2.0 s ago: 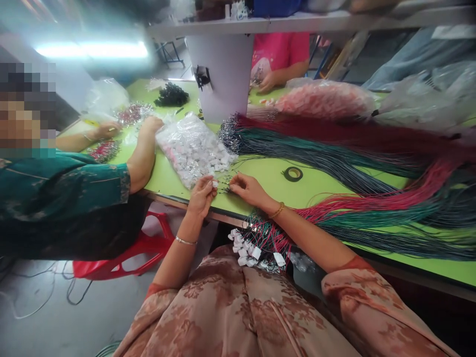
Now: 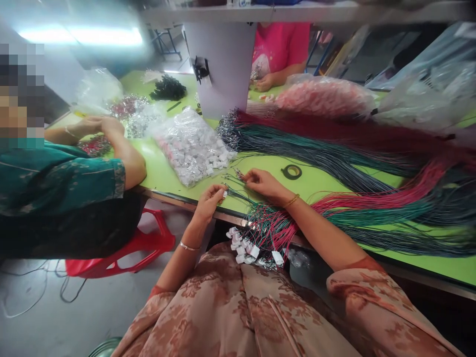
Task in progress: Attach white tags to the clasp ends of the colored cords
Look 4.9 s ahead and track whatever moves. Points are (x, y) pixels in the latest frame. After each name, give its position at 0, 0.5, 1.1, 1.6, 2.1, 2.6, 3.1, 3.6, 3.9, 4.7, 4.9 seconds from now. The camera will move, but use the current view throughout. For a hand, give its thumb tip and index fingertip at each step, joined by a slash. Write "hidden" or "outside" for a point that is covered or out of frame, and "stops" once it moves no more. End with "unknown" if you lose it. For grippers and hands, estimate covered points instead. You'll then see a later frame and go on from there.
small white plastic tag: (225, 193) (232, 192) (237, 188) (241, 188) (238, 189) (241, 185) (241, 186) (242, 187) (243, 190) (272, 241) (272, 241)
left hand: (226, 190)/(226, 190) (231, 188)/(231, 189) (234, 184)/(232, 185) (238, 185)/(237, 185) (236, 186)/(236, 186) (238, 182)/(234, 183) (238, 183)/(235, 185) (240, 184)/(236, 187) (241, 187)/(238, 189) (227, 185)/(230, 182) (211, 172)/(215, 172)
right hand: (249, 186)/(245, 182) (246, 184)/(246, 186) (246, 193)/(246, 193) (244, 192)/(243, 193) (249, 177)/(250, 179) (247, 167)/(247, 169) (250, 189)/(252, 191) (246, 190)/(246, 192) (245, 191)/(246, 194) (239, 194)/(239, 195) (240, 191)/(240, 194)

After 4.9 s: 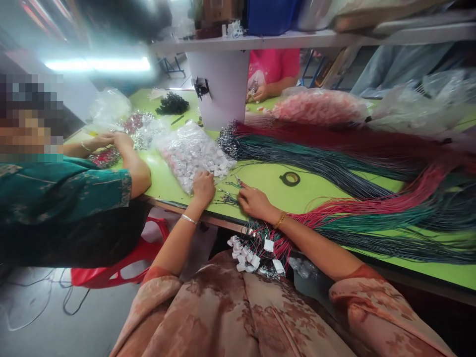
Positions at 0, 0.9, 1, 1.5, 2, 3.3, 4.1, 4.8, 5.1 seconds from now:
left hand: (212, 180)/(217, 180) (229, 189)/(228, 190) (229, 189)/(228, 190) (229, 189)/(228, 191) (231, 195)/(228, 198) (229, 193)/(228, 194) (232, 192)/(229, 194) (234, 189)/(232, 189) (235, 191)/(233, 190)
right hand: (241, 198)/(241, 200) (238, 195)/(240, 199) (238, 195)/(241, 199) (238, 196)/(241, 200) (237, 202)/(238, 206) (241, 195)/(245, 202) (246, 184)/(247, 188) (242, 188)/(244, 190) (245, 196)/(247, 198)

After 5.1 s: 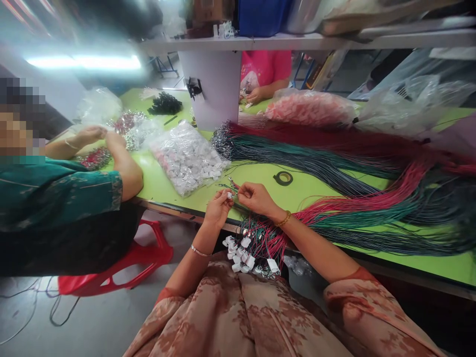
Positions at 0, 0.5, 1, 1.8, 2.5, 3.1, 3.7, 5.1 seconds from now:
small white plastic tag: (229, 195) (230, 197) (274, 238) (248, 247) stops
small white plastic tag: hidden hidden hidden (213, 173) (215, 193) (218, 199) (213, 202) (220, 197)
left hand: (229, 192)/(227, 191) (231, 192)/(230, 193) (279, 249)/(280, 248) (217, 175)/(217, 172) (215, 188)/(214, 191) (219, 191)/(222, 195) (215, 197)/(210, 201) (219, 191)/(220, 193)
right hand: (240, 197)/(242, 199) (237, 201)/(237, 203) (234, 198)/(234, 200) (230, 198)/(233, 201) (226, 197)/(227, 197) (225, 200)/(225, 203) (236, 199)/(235, 200) (230, 198)/(236, 203)

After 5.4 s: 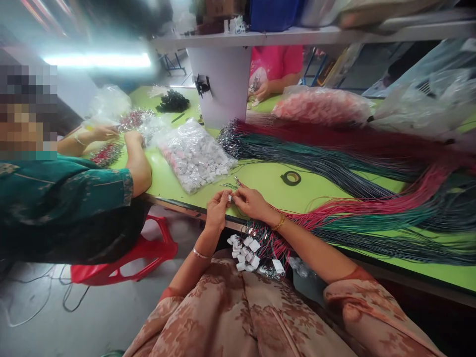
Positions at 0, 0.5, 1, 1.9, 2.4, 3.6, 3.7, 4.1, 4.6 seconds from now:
small white plastic tag: (229, 197) (231, 201) (228, 199) (231, 195) (229, 197) (246, 240) (248, 244) (222, 231) (222, 231)
left hand: (230, 191)/(231, 193) (232, 194)/(233, 196) (230, 191)/(230, 193) (231, 189)/(231, 189) (230, 190)/(231, 189) (235, 208)/(238, 209) (263, 243)/(263, 246) (211, 178)/(215, 175) (217, 173)/(216, 168)
right hand: (234, 198)/(238, 203) (237, 198)/(238, 202) (250, 182)/(250, 183) (239, 194)/(246, 199) (235, 196)/(238, 202) (237, 194)/(238, 201) (237, 200)/(239, 201) (239, 197)/(239, 200) (231, 179)/(234, 181)

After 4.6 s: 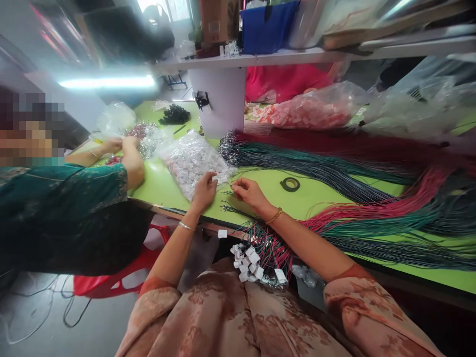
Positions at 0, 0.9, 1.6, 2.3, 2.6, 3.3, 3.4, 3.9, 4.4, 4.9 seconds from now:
small white plastic tag: (214, 178) (226, 197) (228, 204) (220, 209) (222, 208) (225, 201) (225, 201) (229, 203) (227, 199) (228, 197)
left hand: (218, 182)/(217, 177) (225, 196)/(222, 194) (230, 197)/(227, 200) (220, 203)/(218, 207) (221, 203)/(220, 204) (224, 197)/(223, 198) (224, 197)/(223, 198) (228, 197)/(227, 199) (228, 198)/(226, 197) (226, 192)/(226, 196)
right hand: (231, 187)/(235, 189) (237, 199)/(238, 199) (235, 205)/(235, 207) (233, 202)/(233, 203) (232, 198)/(231, 199) (236, 202)/(237, 205) (237, 202)/(238, 205) (234, 204)/(236, 208) (245, 191)/(247, 193) (247, 189)/(247, 191)

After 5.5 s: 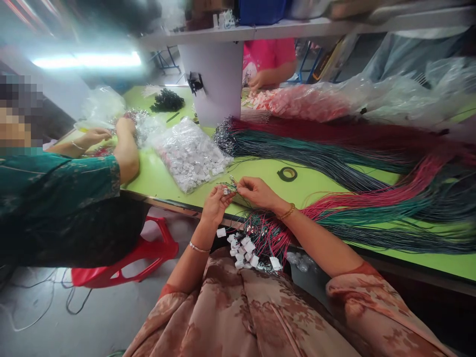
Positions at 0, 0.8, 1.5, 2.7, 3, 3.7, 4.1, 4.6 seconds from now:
small white plastic tag: (226, 191) (228, 193) (229, 202) hidden hidden hidden hidden hidden
black tape roll: (287, 174) (287, 174) (287, 174) (254, 203) (254, 202) (252, 203) (251, 197) (259, 185)
left hand: (226, 185)/(224, 188) (227, 186)/(227, 190) (238, 197)/(233, 201) (245, 202)/(240, 209) (242, 201)/(241, 207) (242, 204)/(239, 208) (241, 203)/(243, 203) (237, 202)/(234, 210)
right hand: (238, 190)/(240, 194) (238, 193)/(241, 196) (250, 187)/(248, 190) (246, 207)/(254, 212) (245, 206)/(251, 197) (245, 208)/(246, 198) (244, 206)/(240, 196) (259, 190)/(259, 179)

